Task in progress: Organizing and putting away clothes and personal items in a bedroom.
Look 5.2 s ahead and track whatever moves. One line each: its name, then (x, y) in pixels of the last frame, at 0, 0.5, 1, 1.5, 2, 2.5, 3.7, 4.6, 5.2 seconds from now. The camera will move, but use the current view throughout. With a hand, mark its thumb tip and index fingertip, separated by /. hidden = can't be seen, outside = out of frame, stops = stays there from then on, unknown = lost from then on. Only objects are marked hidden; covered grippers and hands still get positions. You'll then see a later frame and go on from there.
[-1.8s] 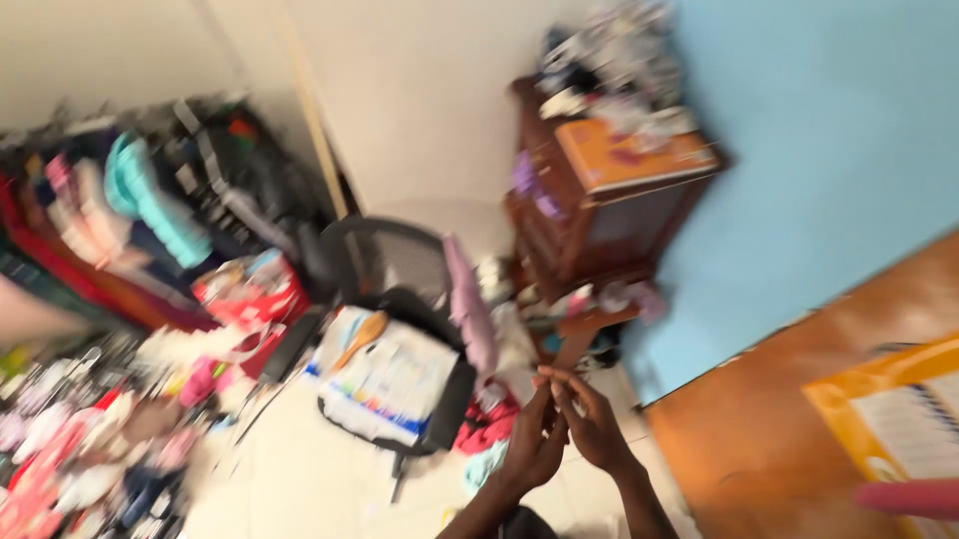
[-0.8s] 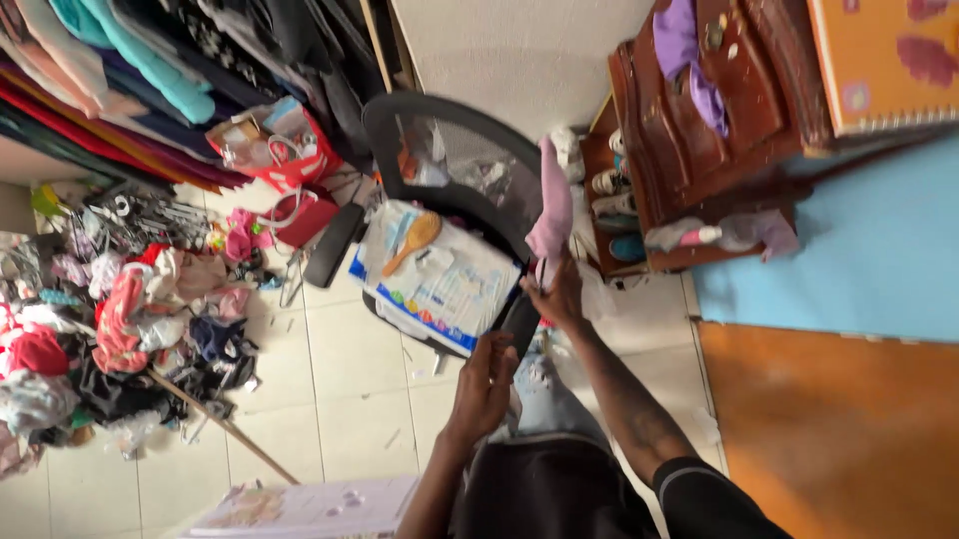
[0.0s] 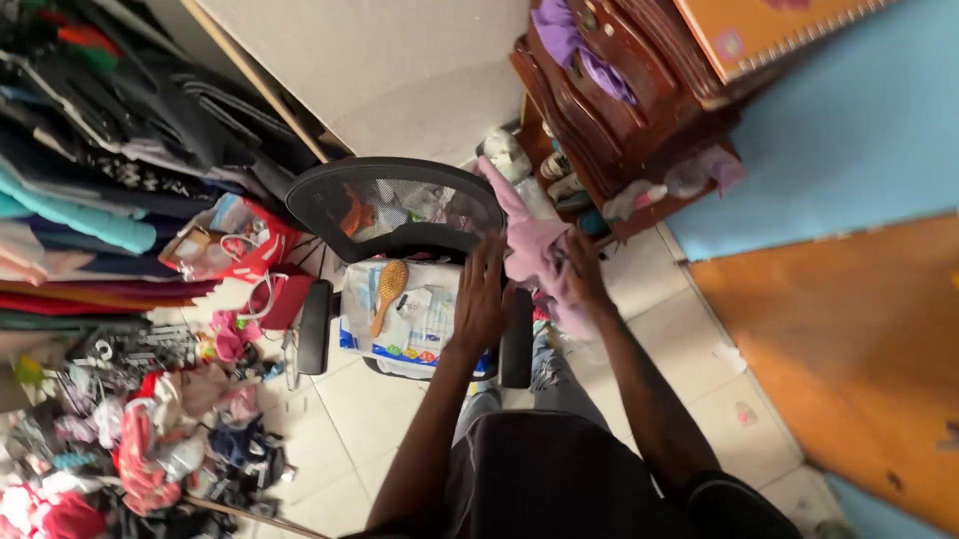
lilac fleece garment on black hanger: (539, 255) (622, 378) (757, 495) outside outside outside hidden outside hidden
left hand: (514, 287)/(500, 240) (584, 367)/(586, 348) (837, 538)/(840, 515) outside outside unknown
right hand: (563, 242)/(555, 246) (685, 431)/(719, 403) outside outside outside unknown

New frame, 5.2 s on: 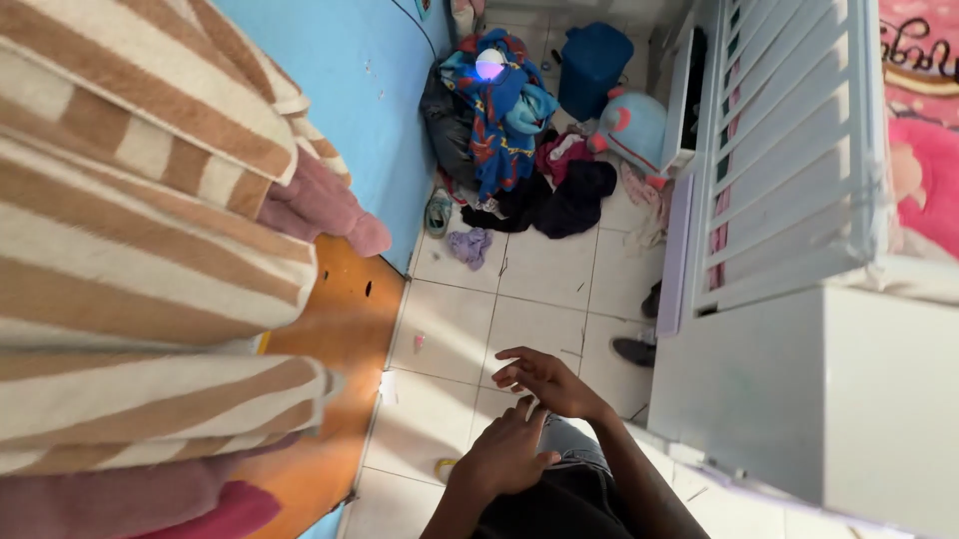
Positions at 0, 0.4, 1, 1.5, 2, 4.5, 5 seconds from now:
light blue plush toy with pink feet: (635, 129) (635, 129) (635, 129) (635, 129) (635, 129) (542, 189) (537, 208)
left hand: (557, 458)/(540, 399) (614, 370)/(586, 339) (593, 232)/(582, 208) (641, 163)/(626, 146) (673, 105)/(656, 99) (572, 216)/(557, 196) (568, 226)/(548, 219)
right hand: (512, 370)/(497, 356) (563, 297)/(546, 295) (582, 180)/(571, 179) (635, 125)/(625, 127) (680, 74)/(665, 84) (537, 243)/(532, 251) (632, 221)/(636, 219)

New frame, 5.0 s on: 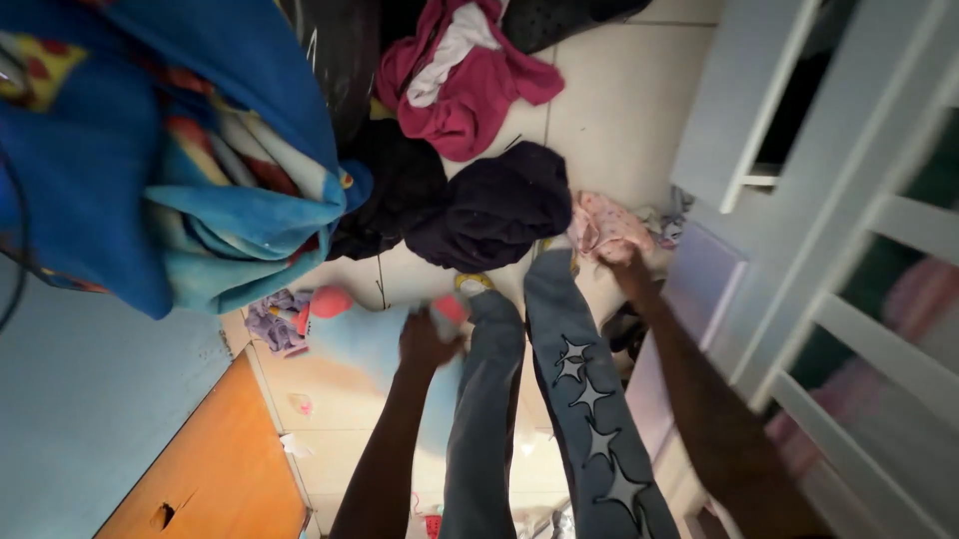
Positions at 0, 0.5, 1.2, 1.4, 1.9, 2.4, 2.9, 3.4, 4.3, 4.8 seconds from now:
light blue plush toy with pink feet: (387, 352) (386, 455) stops
small pale pink patterned garment: (605, 225) (600, 219) (410, 339) (401, 299) hidden hidden hidden hidden hidden hidden
magenta and white garment: (462, 75) (492, 75) (301, 462) (290, 441) (286, 434) stops
dark navy garment: (494, 207) (494, 207) (362, 381) (383, 357) (347, 337) stops
left hand: (464, 339)/(426, 304) (498, 97)/(461, 12) (366, 418)/(338, 392) (364, 439)/(326, 421) (510, 403)/(482, 382) (120, 287)/(49, 206) unknown
right hand: (595, 255)/(605, 231) (566, 220)/(570, 214) (419, 406)/(383, 389) (400, 433)/(353, 433) (527, 399)/(493, 386) unknown

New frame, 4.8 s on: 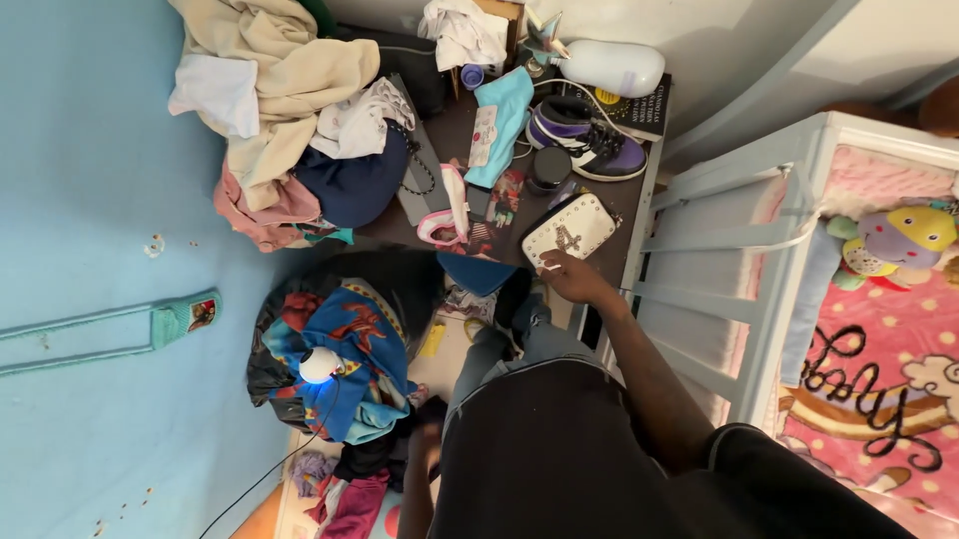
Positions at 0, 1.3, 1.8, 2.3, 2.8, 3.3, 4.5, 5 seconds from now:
purple, white and black sneaker: (586, 141) (585, 126) (580, 139) (526, 152) (492, 271) (467, 318) (465, 310) (465, 310)
left hand: (447, 404)/(440, 408) (521, 253)/(515, 241) (578, 241)/(515, 181) (590, 290)/(520, 232) (452, 329)/(441, 327) (412, 384)/(404, 401) (451, 412)/(443, 394) (448, 390)/(444, 382)
right hand: (538, 270)/(542, 255) (608, 116)/(624, 106) (630, 93)/(645, 97) (561, 111)/(567, 114) (465, 267)/(467, 244) (468, 377)/(459, 371) (474, 379)/(470, 371) (477, 362)/(478, 358)

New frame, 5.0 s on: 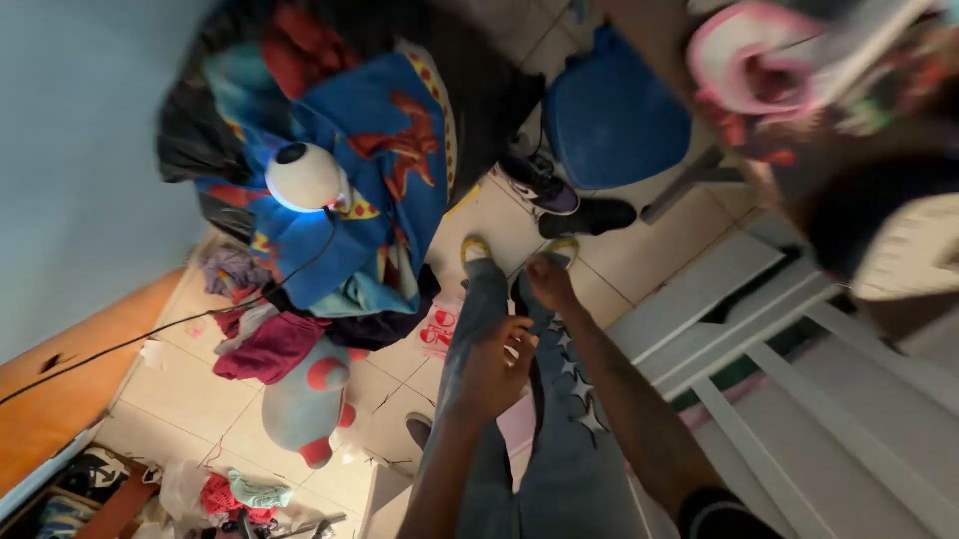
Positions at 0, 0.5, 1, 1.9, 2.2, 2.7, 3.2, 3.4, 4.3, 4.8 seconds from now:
purple, white and black sneaker: (536, 183) (532, 179) (510, 226) outside hidden hidden hidden hidden hidden hidden
left hand: (538, 345)/(531, 325) (525, 331)/(523, 321) (532, 339)/(529, 328) unknown
right hand: (527, 268)/(530, 261) (548, 174)/(546, 174) (556, 243)/(548, 242) unknown

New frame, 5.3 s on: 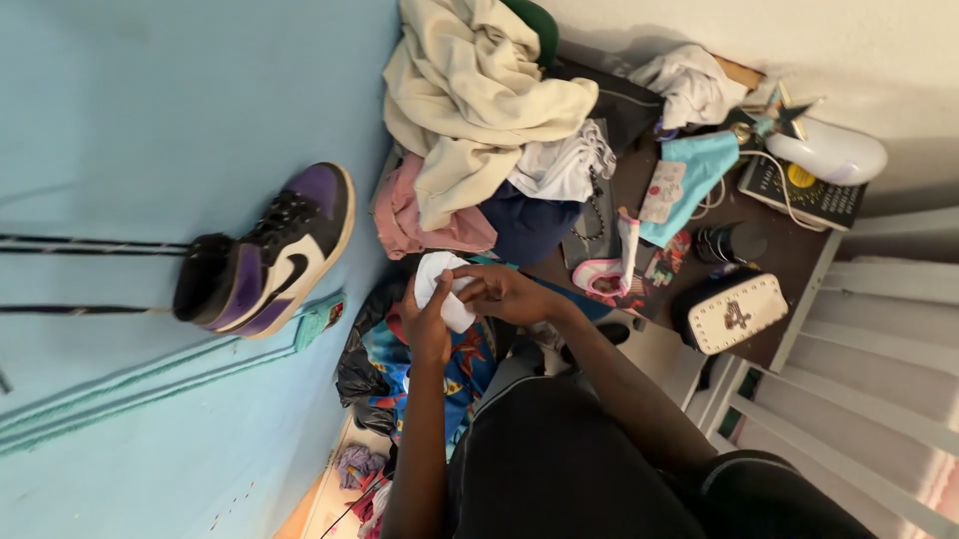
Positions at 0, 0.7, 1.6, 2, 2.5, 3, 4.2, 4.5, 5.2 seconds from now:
small white cloth: (444, 289) (575, 308) (634, 359) (698, 390) (771, 362) outside outside outside outside
pack of pink and turquoise underwear: (685, 183) (685, 183) (698, 169) (756, 260) (937, 415) outside outside outside outside
left hand: (443, 276)/(443, 266) (538, 330)/(543, 300) (650, 390)/(652, 361) (793, 397)/(772, 404) (945, 449)/outside outside outside outside outside
right hand: (469, 305)/(444, 278) (605, 309)/(601, 295) (677, 215)/(682, 199) (906, 262)/(891, 235) outside outside outside outside outside

